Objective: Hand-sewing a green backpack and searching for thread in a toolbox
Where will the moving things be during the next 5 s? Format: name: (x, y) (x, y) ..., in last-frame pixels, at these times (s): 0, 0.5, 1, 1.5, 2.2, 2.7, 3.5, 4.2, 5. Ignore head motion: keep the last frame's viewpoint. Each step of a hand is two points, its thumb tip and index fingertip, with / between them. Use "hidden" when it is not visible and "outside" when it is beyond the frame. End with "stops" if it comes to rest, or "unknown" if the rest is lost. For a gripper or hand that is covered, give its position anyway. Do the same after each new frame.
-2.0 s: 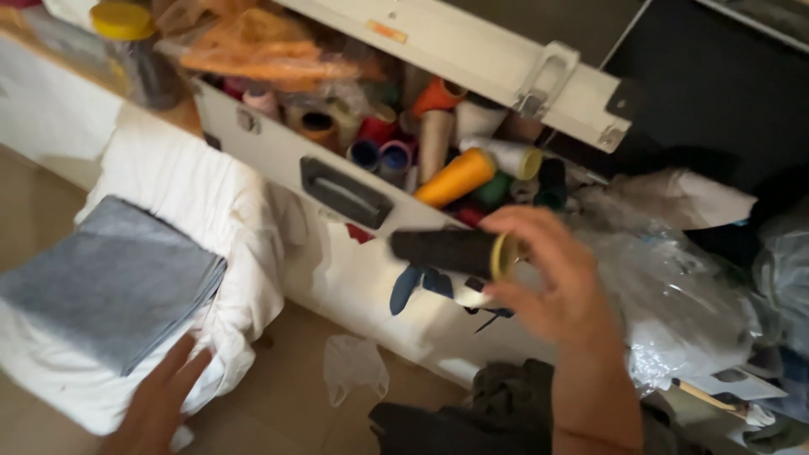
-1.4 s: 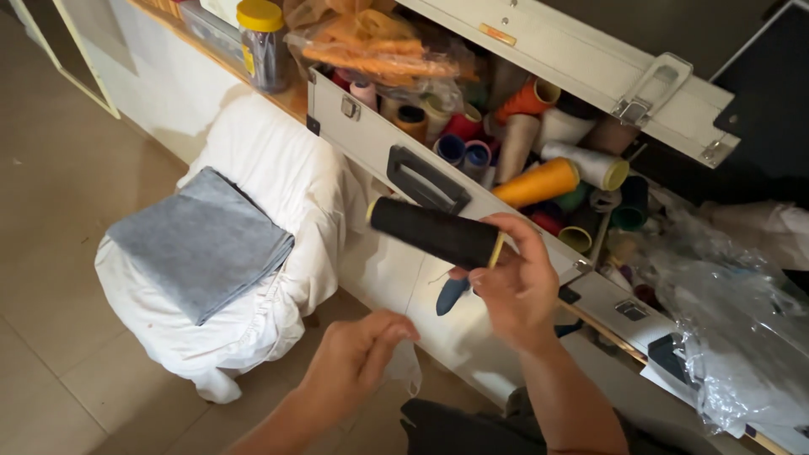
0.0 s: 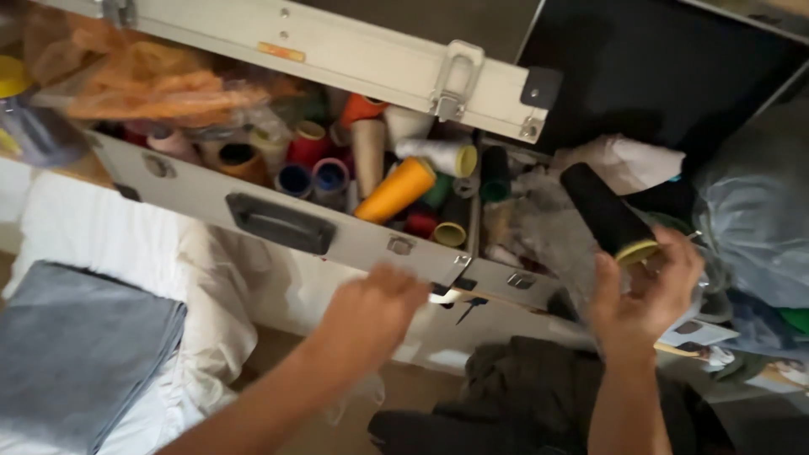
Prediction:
black thread cone with yellow core: (608, 212) (653, 218) (477, 229) (426, 203) (434, 234) (471, 219) (481, 251) (467, 214) (454, 237)
navy thread cone with green core: (493, 174) (428, 214) (353, 259) (228, 284) (284, 139) hidden hidden (333, 190) (333, 190)
clear plastic bag of orange material: (145, 78) (145, 78) (145, 78) (145, 78) (145, 78) (145, 78) (145, 78) (97, 65) (114, 75)
left hand: (404, 311)/(411, 309) (514, 192)/(526, 172) (307, 300)/(316, 267) (197, 328)/(192, 329) (254, 144)/(262, 130) (267, 132)/(278, 133) (256, 131)/(274, 143) (235, 118)/(219, 58) (191, 70)/(180, 80)
right hand: (603, 256)/(652, 231) (652, 266)/(713, 242) (509, 256)/(528, 218) (435, 179)/(446, 163) (466, 202)/(458, 187) (492, 216)/(488, 208) (523, 256)/(517, 260) (499, 213)/(467, 197) (492, 245)/(481, 215)

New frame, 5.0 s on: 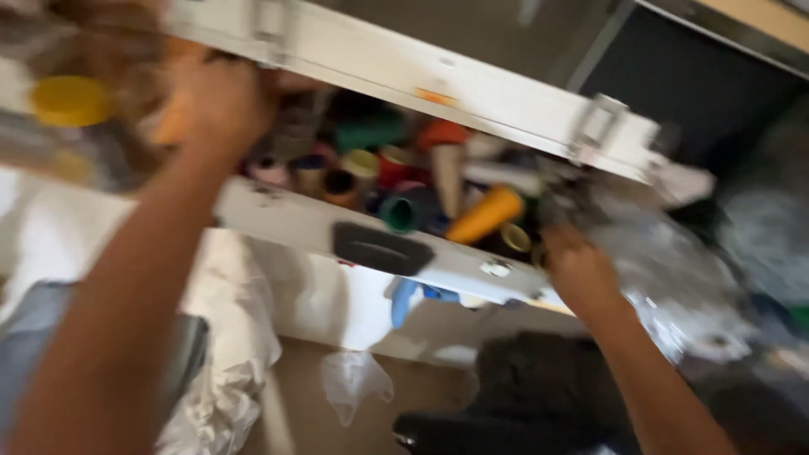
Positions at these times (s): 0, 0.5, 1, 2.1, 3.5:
left hand: (267, 89)/(249, 97) (455, 412)/(456, 418) outside unknown
right hand: (556, 261)/(545, 232) outside/(539, 433) outside unknown

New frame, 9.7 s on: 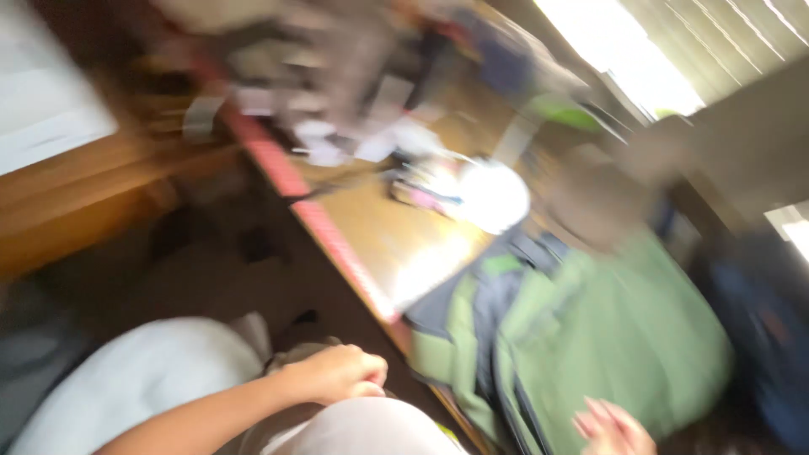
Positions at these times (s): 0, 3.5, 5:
green backpack: (575, 341) (526, 337) (523, 336)
left hand: (383, 393)/(374, 389) (609, 301)/(622, 275) (425, 387)/(521, 362)
right hand: (600, 419)/(604, 412) (523, 409)/(521, 409) (571, 422)/(586, 420)

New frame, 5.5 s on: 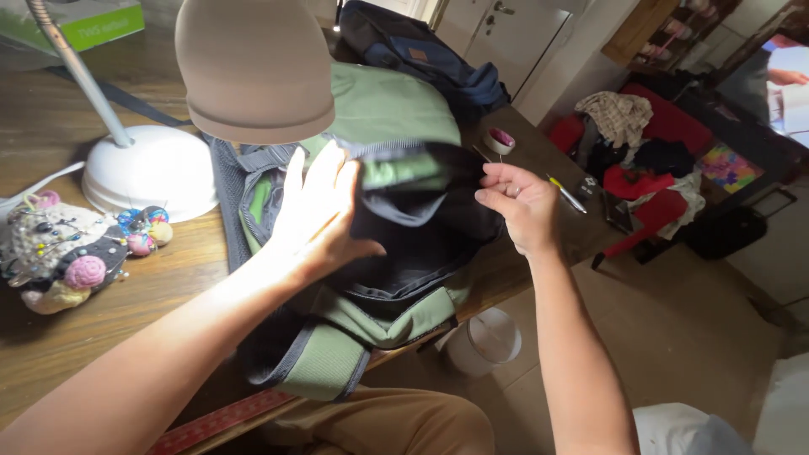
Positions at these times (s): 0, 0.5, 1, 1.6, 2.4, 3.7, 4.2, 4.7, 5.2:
green backpack: (360, 215) (359, 222) (376, 224) (384, 198) (357, 223) (362, 216) (355, 214) stops
sewing needle with thread: (487, 159) (516, 206) (540, 195) (494, 222) (499, 228) (525, 245) (481, 238) (479, 241) (469, 246)
left hand: (375, 255)/(355, 160) (363, 180)/(328, 175) (358, 156)/(339, 159) (429, 228)/(428, 243) (420, 206)/(425, 196) (464, 242)/(466, 237) (461, 238)/(465, 237) stops
right hand: (475, 192)/(489, 168) (470, 241)/(501, 204) (480, 203)/(484, 193) (444, 233)/(441, 235) (478, 250)/(481, 237) (522, 258)/(512, 241) (488, 235)/(480, 237) (490, 240)/(481, 241) (473, 247)/(472, 247)

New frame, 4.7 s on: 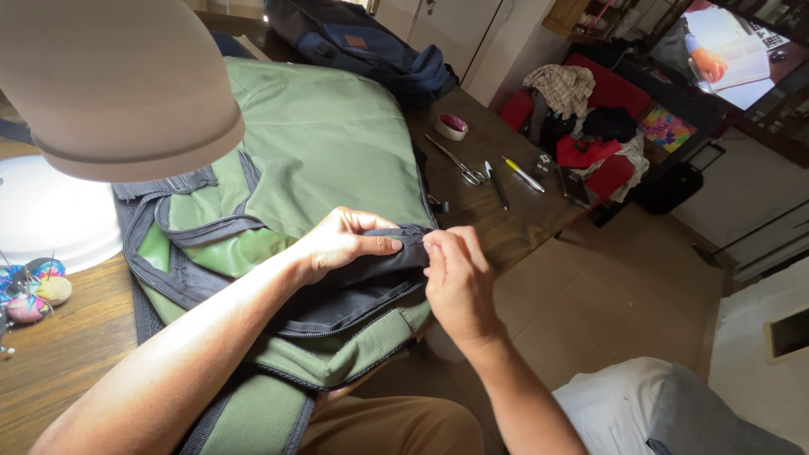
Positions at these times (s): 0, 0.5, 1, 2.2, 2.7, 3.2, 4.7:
sewing needle with thread: (425, 243) (417, 248) (412, 249) (407, 239) (398, 231) (425, 181) (407, 252)
right hand: (436, 241)/(427, 242) (420, 249)/(419, 249) (419, 252)/(418, 249) (408, 240)/(419, 242) (400, 228)/(406, 232) (428, 171)/(426, 177) (407, 254)/(405, 257)

